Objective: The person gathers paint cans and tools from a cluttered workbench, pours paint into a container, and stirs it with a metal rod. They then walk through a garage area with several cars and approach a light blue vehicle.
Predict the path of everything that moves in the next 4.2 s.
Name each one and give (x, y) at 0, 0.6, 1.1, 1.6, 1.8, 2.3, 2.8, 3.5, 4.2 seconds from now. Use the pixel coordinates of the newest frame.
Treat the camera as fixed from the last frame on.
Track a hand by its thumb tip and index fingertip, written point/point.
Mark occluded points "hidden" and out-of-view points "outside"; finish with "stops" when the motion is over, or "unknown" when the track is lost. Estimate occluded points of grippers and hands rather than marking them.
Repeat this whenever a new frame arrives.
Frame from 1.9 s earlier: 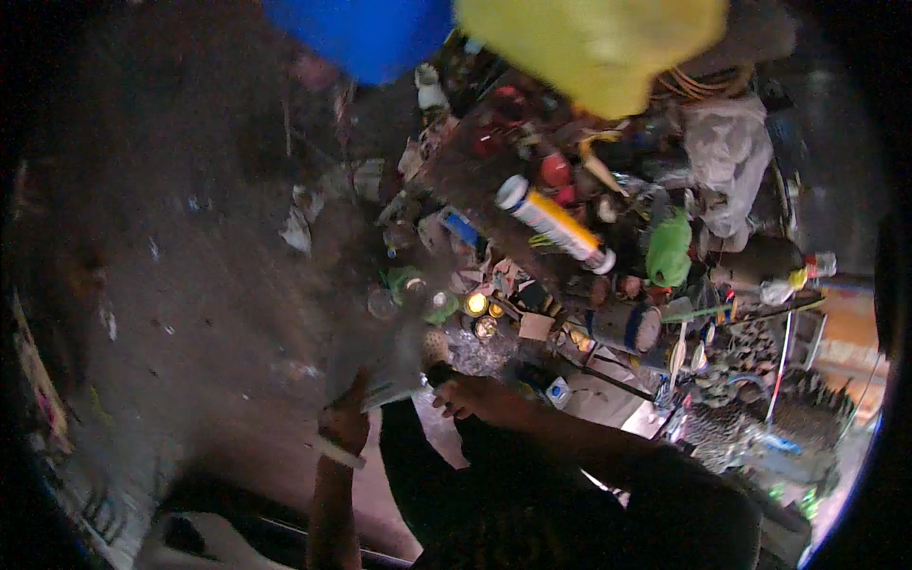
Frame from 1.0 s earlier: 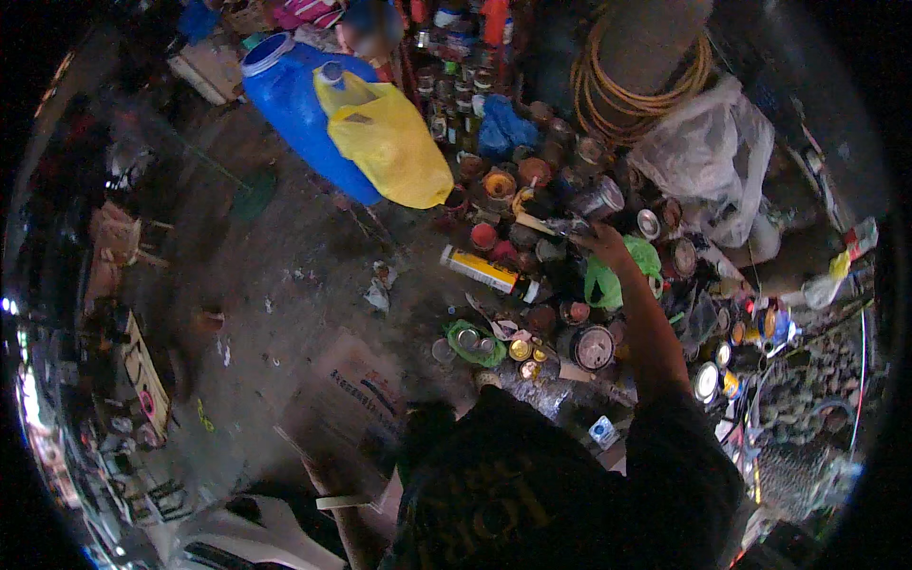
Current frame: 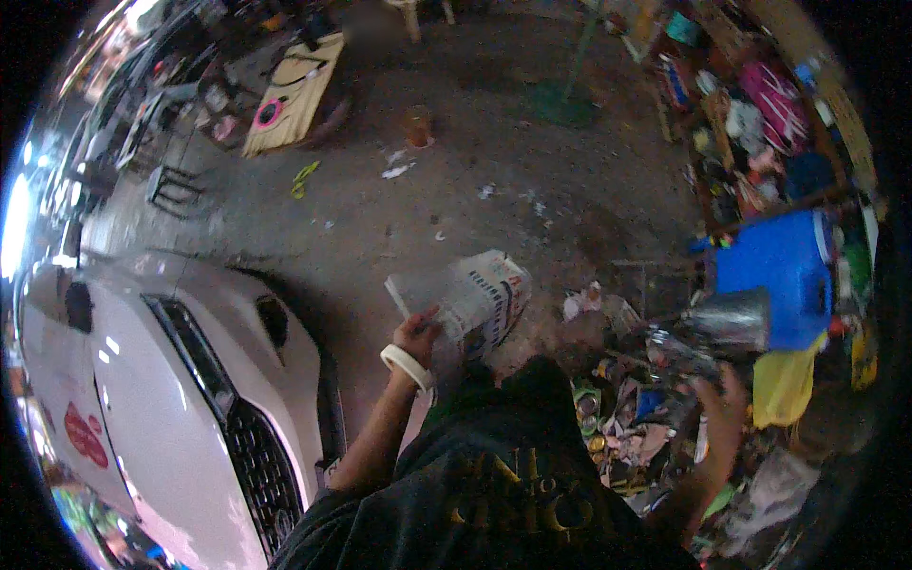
folded newspaper: (463, 302) (309, 174) (225, 139) (179, 159) (164, 165) (130, 199) (109, 216) (103, 220) (91, 220)
paint spray gun with metal cup: (701, 339) (348, 99) (203, 153) (157, 172) (148, 174) (120, 211) (108, 218) (98, 225) (87, 226)
left hand: (434, 326)/(435, 309) (300, 201)/(304, 196) (214, 152)/(227, 156) (175, 173)/(179, 175) (162, 176)/(164, 178) (128, 209)/(130, 212) (112, 221)/(113, 223) (101, 227)/(102, 229) (89, 228)/(90, 228)
right hand: (702, 385)/(708, 363) (362, 124)/(370, 119) (224, 157)/(220, 157) (168, 170)/(164, 169) (156, 171)/(153, 172) (126, 174)/(127, 173) (153, 168)/(155, 168) (136, 185)/(138, 185) (121, 184)/(123, 184)

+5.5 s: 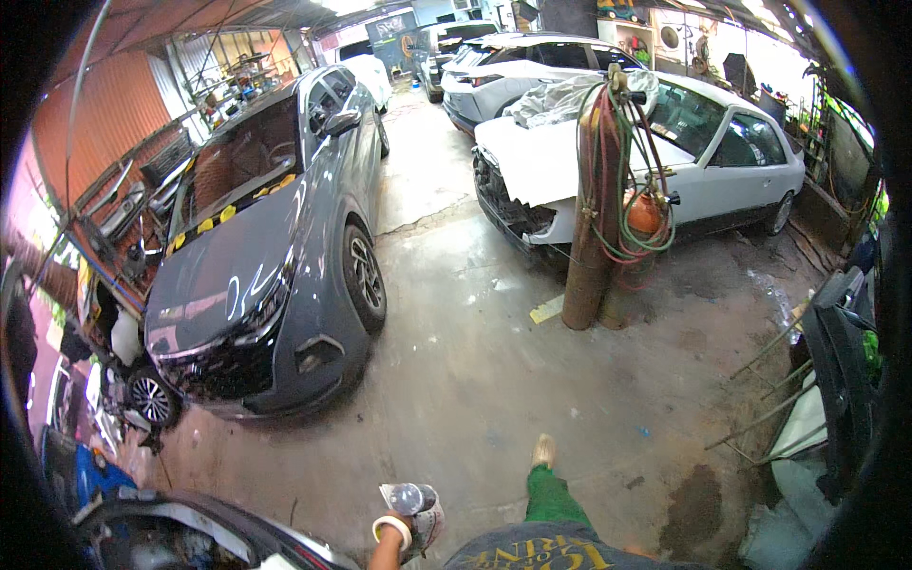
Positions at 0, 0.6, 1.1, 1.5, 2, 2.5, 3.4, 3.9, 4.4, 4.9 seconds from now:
folded newspaper: (423, 517) (397, 384) (398, 280) (383, 244) (384, 202) (387, 170) (389, 137) (390, 124) (393, 116) (416, 98)
paint spray gun with metal cup: (409, 502) (405, 380) (396, 281) (382, 244) (389, 201) (391, 170) (392, 137) (392, 125) (395, 116) (416, 99)
left hand: (404, 520)/(400, 521) (402, 378)/(402, 383) (387, 283)/(388, 288) (385, 242)/(387, 247) (382, 202)/(384, 207) (387, 169)/(388, 173) (391, 136)/(391, 139) (392, 123)/(392, 127) (394, 115)/(394, 118) (412, 99)/(412, 100)
right hand: (622, 552)/(623, 550) (519, 271)/(522, 274) (509, 269)/(517, 275) (489, 219)/(494, 223) (442, 159)/(444, 159) (461, 167)/(465, 170) (442, 130)/(442, 132) (440, 118)/(441, 120) (423, 95)/(423, 96) (428, 79)/(429, 81)

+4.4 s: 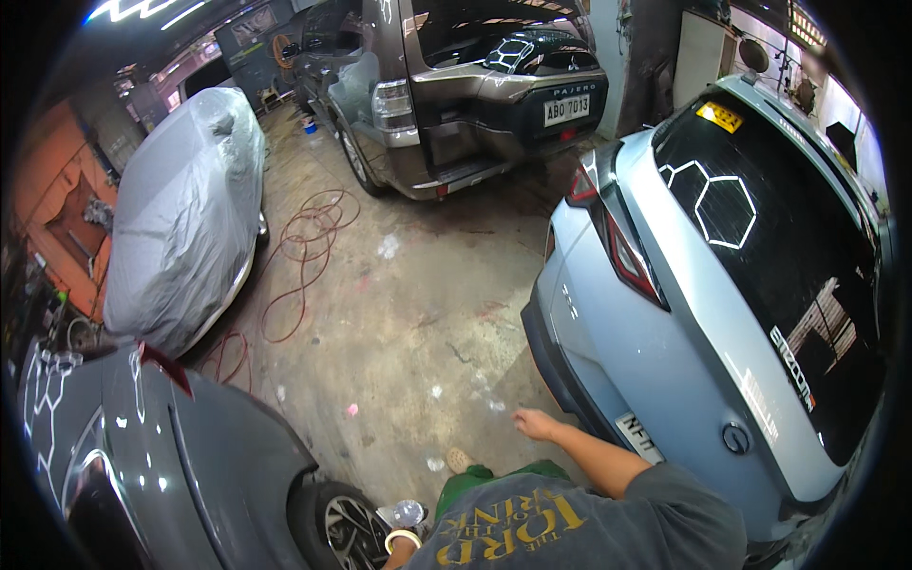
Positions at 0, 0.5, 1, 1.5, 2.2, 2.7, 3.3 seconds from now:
folded newspaper: (395, 516) (407, 318) (475, 203) (524, 183) (572, 168) (583, 160) (587, 152)
paint spray gun with metal cup: (408, 514) (416, 336) (473, 217) (520, 195) (577, 178) (589, 163) (598, 158)
left hand: (413, 531)/(411, 533) (399, 342)/(397, 342) (464, 217)/(461, 217) (511, 188)/(509, 190) (568, 176)/(562, 179) (576, 164)/(573, 167) (589, 157)/(582, 159)
right hand: (515, 422)/(513, 416) (510, 296)/(508, 294) (516, 173)/(516, 173) (547, 128)/(552, 127) (594, 117)/(600, 118) (604, 118)/(611, 117) (613, 121)/(620, 123)

